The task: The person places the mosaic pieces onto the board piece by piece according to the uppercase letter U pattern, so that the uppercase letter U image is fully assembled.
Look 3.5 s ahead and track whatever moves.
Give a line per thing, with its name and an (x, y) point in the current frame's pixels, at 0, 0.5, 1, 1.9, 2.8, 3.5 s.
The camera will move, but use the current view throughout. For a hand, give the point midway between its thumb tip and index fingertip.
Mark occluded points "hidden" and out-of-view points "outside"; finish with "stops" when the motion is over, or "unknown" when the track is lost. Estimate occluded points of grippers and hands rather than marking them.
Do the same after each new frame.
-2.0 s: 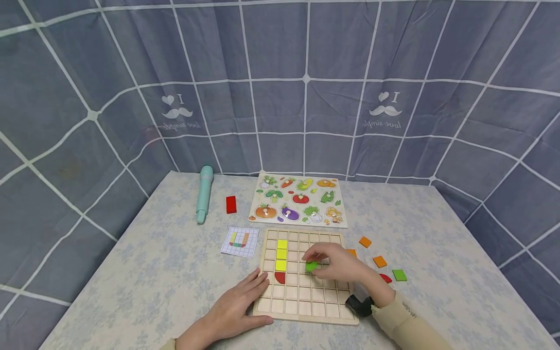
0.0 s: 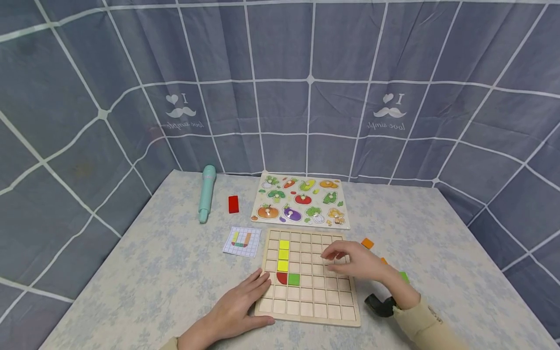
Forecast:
green square tile: (404, 276) (404, 276) (404, 276) (404, 276) (400, 277) (386, 264)
right hand: (322, 264) (370, 254) (393, 262) (399, 272) (398, 275) (383, 266)

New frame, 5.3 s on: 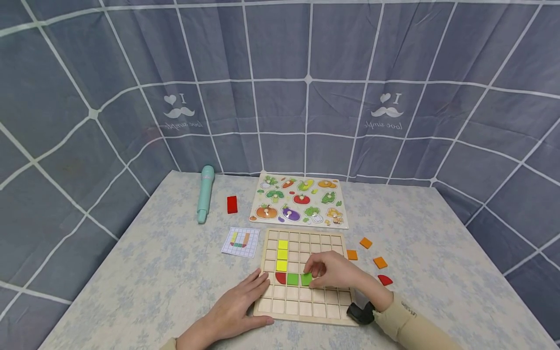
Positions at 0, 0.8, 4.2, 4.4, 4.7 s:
red quarter-circle tile: (385, 280) (385, 280) (379, 276) (375, 275) (365, 269)
right hand: (304, 282) (307, 281) (377, 281) (371, 277) (354, 267)

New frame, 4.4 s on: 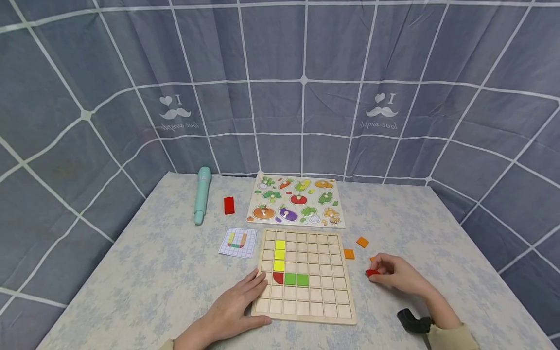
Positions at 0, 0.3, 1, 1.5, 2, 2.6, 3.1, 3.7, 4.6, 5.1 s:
red quarter-circle tile: (372, 273) (362, 268) (324, 273) (316, 279) stops
right hand: (368, 275) (350, 266) (321, 274) (317, 281) (313, 280) (315, 281) (320, 278) (359, 254) (372, 258) (372, 260)

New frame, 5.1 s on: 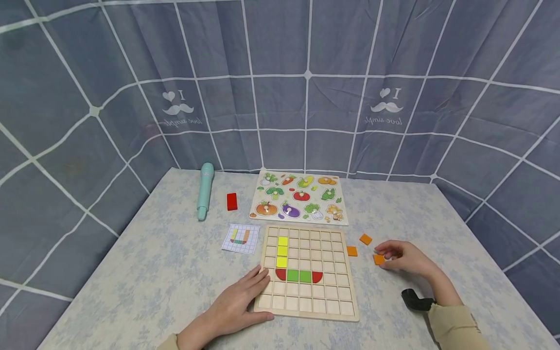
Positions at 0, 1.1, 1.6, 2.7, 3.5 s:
orange square tile: (379, 260) (366, 248) (349, 245) (319, 261) (317, 265)
right hand: (375, 258) (362, 249) (345, 248) (314, 265) (315, 265)

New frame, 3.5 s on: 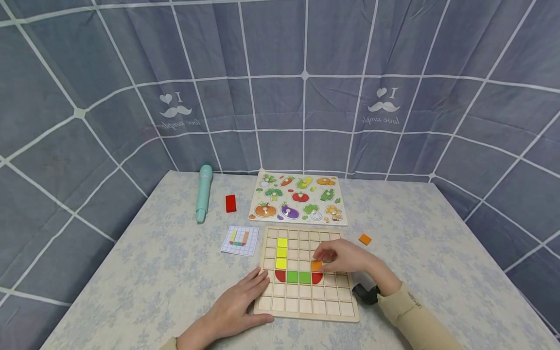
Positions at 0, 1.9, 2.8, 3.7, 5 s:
orange square tile: hidden (351, 252) (351, 251) (333, 247) (316, 255)
right hand: (314, 266) (348, 252) (349, 251) (331, 249) (313, 256)

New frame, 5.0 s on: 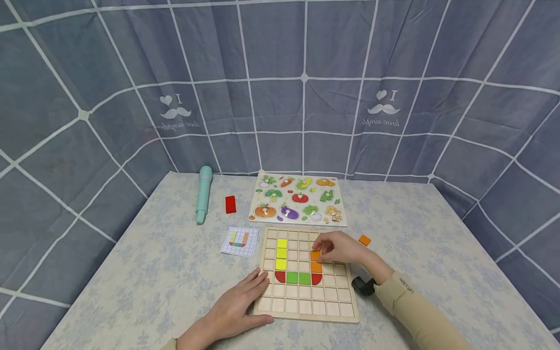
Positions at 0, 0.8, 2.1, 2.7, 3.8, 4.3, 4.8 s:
orange square tile: (365, 240) (365, 240) (365, 240) (364, 240) (352, 236) (326, 233) (315, 244)
right hand: (312, 257) (317, 249) (357, 231) (358, 236) (346, 235) (320, 233) (309, 243)

